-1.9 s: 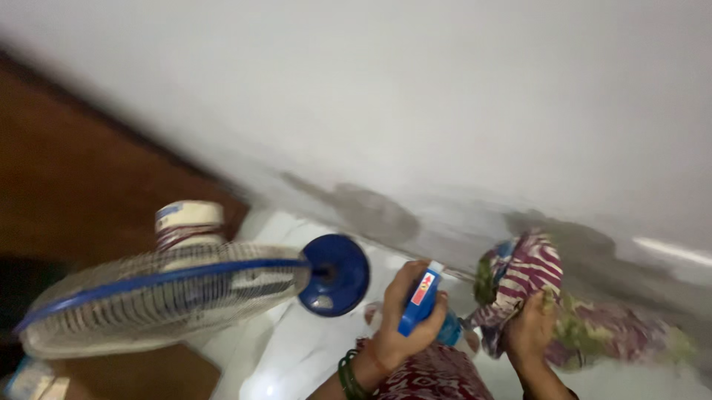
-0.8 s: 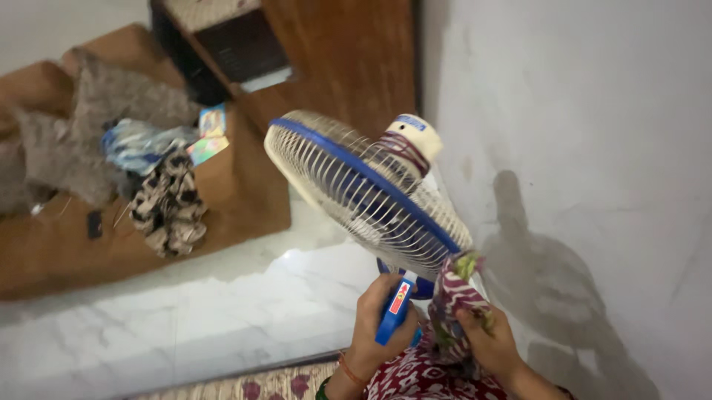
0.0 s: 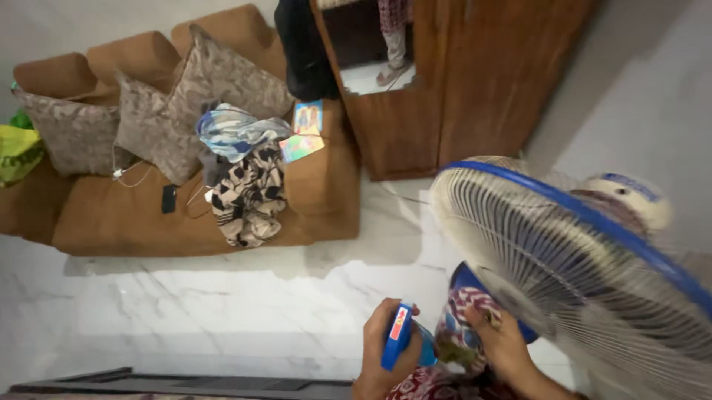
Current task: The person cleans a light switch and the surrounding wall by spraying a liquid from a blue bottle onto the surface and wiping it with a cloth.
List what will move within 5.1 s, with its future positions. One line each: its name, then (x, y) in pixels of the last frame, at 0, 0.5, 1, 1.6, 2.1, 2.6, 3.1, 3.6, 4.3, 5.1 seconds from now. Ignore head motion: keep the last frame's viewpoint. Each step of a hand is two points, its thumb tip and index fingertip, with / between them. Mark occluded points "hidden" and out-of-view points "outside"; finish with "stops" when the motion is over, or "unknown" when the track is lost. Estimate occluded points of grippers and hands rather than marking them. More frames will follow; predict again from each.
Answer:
blue spray bottle: (406, 339) (252, 291) (196, 213) (98, 250) outside outside outside outside outside outside
purple and green patterned cloth: (465, 322) (320, 246) (249, 195) (165, 222) (71, 200) (37, 203) outside outside outside outside
left hand: (415, 328)/(411, 306) (251, 284)/(245, 271) (197, 210)/(190, 199) (97, 249)/(89, 244) outside outside outside outside outside outside
right hand: (472, 310)/(473, 300) (321, 251)/(319, 251) (254, 191)/(253, 199) (166, 207)/(167, 217) (73, 201)/(77, 200) (41, 201)/(47, 212) outside outside outside outside

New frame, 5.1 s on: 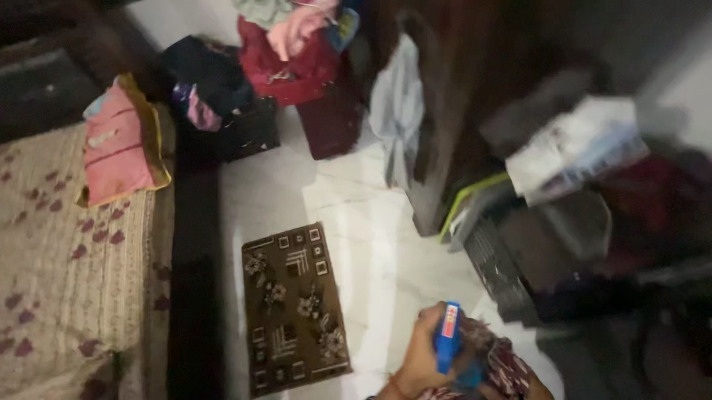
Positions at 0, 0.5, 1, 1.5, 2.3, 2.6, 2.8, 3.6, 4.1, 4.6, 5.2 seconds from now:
blue spray bottle: (455, 349) (280, 202) (145, 115) (150, 47) outside outside outside outside outside outside (147, 20)
purple and green patterned cloth: (495, 358) (359, 209) (219, 113) (178, 37) outside outside outside outside outside outside (163, 13)
left hand: (472, 344)/(466, 321) (287, 194)/(281, 181) (156, 109)/(148, 100) (158, 26)/(153, 17) outside outside outside outside outside outside (153, 14)/(144, 14)
right hand: (483, 348)/(488, 329) (369, 205)/(368, 200) (233, 113)/(234, 117) (181, 22)/(184, 22) outside outside outside outside outside outside outside

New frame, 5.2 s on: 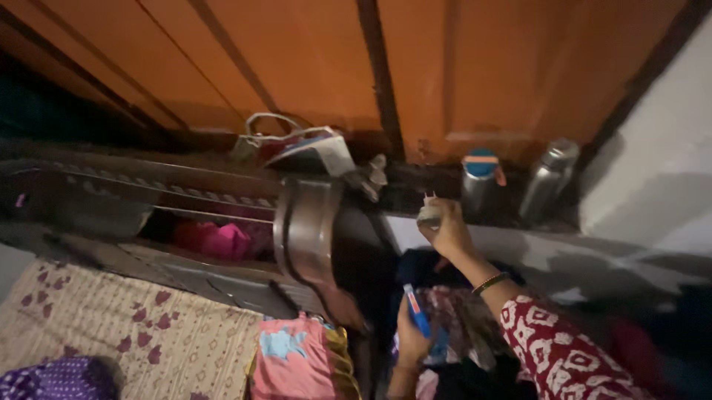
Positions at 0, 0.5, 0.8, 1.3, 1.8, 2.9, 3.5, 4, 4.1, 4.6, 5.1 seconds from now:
blue spray bottle: (424, 322) (417, 346) (428, 336) (489, 387) outside (582, 390) outside outside outside outside outside
purple and green patterned cloth: (462, 322) (451, 329) (494, 320) (534, 362) outside outside outside outside outside outside outside
white plug-in night light: (431, 213) (414, 196) (418, 190) stops
left hand: (440, 315)/(419, 289) (431, 337)/(409, 307) (439, 333)/(434, 301) (510, 391)/(516, 353) outside (616, 385)/(618, 356) outside outside outside outside outside
right hand: (420, 225)/(433, 200) (413, 211)/(421, 183) (459, 309)/(457, 291) outside outside outside outside outside outside outside outside

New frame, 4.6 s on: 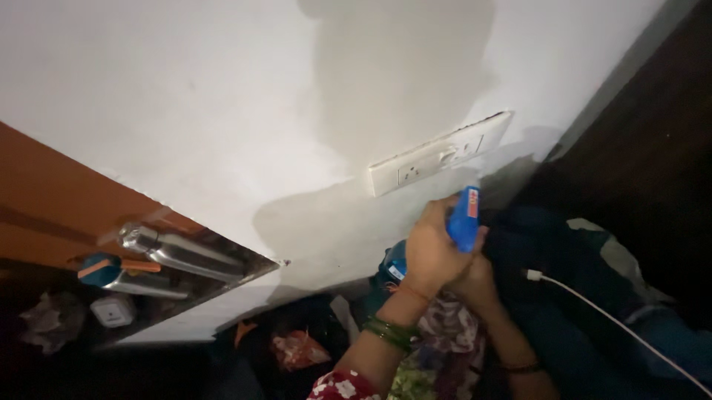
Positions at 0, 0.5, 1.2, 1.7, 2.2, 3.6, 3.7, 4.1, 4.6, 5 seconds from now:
blue spray bottle: (447, 232) (445, 234) (443, 236) (396, 283) (398, 282) (450, 272) (453, 272) (430, 279) (392, 299) (393, 302)
purple and green patterned cloth: (445, 339) (440, 342) (434, 336) (405, 361) (404, 373) (429, 361) (433, 361) (424, 363) (404, 375) (404, 378)
left hand: (487, 232)/(460, 203) (466, 227)/(452, 204) (467, 233)/(457, 212) (446, 251)/(427, 229) (427, 261)/(408, 244) (508, 253)/(494, 234) (510, 257)/(495, 238) (466, 257)/(452, 235) (419, 274)/(400, 265) (417, 283)/(397, 270)
right hand: (434, 269)/(448, 248) (426, 274)/(443, 240) (418, 271)/(434, 248) (389, 304)/(397, 286) (374, 313)/(388, 275) (415, 285)/(431, 258) (417, 285)/(433, 258) (402, 294)/(418, 262) (382, 334)/(390, 287) (386, 331)/(395, 282)

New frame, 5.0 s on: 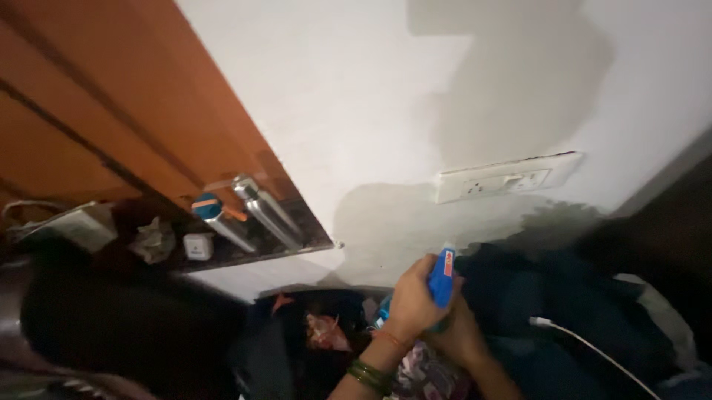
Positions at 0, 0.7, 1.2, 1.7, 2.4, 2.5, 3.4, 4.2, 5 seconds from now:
blue spray bottle: (432, 291) (288, 324) (185, 288) (228, 311) (338, 264) (356, 251) (454, 247) (452, 268) (394, 243)
purple and green patterned cloth: (423, 372) (464, 331) (335, 349) (391, 386) (478, 330) (508, 305) (520, 240) (518, 251) (494, 232)
left hand: (458, 279)/(442, 265) (294, 298)/(279, 299) (179, 259)/(164, 265) (244, 287)/(234, 274) (362, 247)/(351, 231) (379, 237)/(367, 222) (477, 239)/(458, 229) (473, 265)/(454, 251) (411, 234)/(396, 221)
right hand: (415, 326)/(434, 285) (462, 298)/(473, 291) (330, 351)/(333, 344) outside/(356, 390) (511, 295)/(514, 282) (517, 264)/(521, 253) (527, 213)/(537, 201) (533, 227)/(555, 208) (459, 210)/(459, 197)

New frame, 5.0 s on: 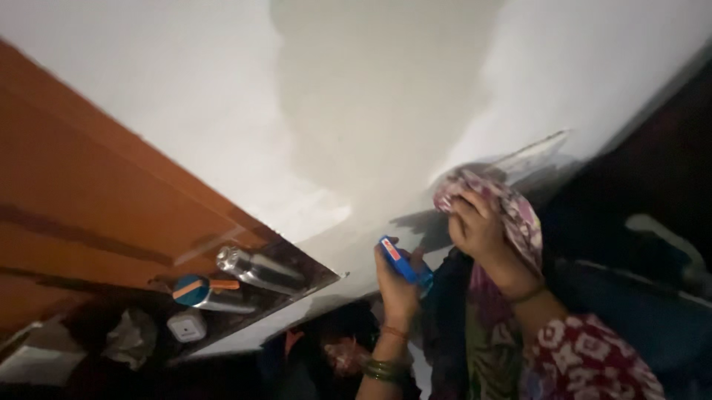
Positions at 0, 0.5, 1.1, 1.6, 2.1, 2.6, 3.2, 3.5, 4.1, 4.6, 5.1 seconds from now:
blue spray bottle: (405, 266) (389, 278) (417, 280) (418, 275) (420, 277) (372, 318) (316, 353) (308, 341) (375, 313) (378, 300) (371, 307)
purple and green patterned cloth: (501, 228) (509, 246) (488, 220) (515, 219) (495, 244) (452, 285) (423, 315) (400, 342) (440, 338) (429, 250) (437, 249)
left hand: (420, 252)/(400, 242) (407, 261)/(383, 247) (437, 268)/(417, 251) (440, 266)/(420, 245) (441, 271)/(419, 249) (389, 295)/(371, 271) (330, 326)/(312, 305) (325, 320)/(304, 303) (397, 300)/(375, 281) (402, 294)/(382, 268) (394, 299)/(375, 273)
right hand: (459, 213)/(455, 200) (499, 188)/(502, 173) (469, 191)/(494, 165) (541, 149)/(577, 126) (456, 206)/(464, 178) (481, 292)/(470, 235) (469, 285)/(468, 260) (409, 339)/(413, 299) (465, 329)/(466, 300) (431, 225)/(442, 203) (434, 227)/(440, 211)

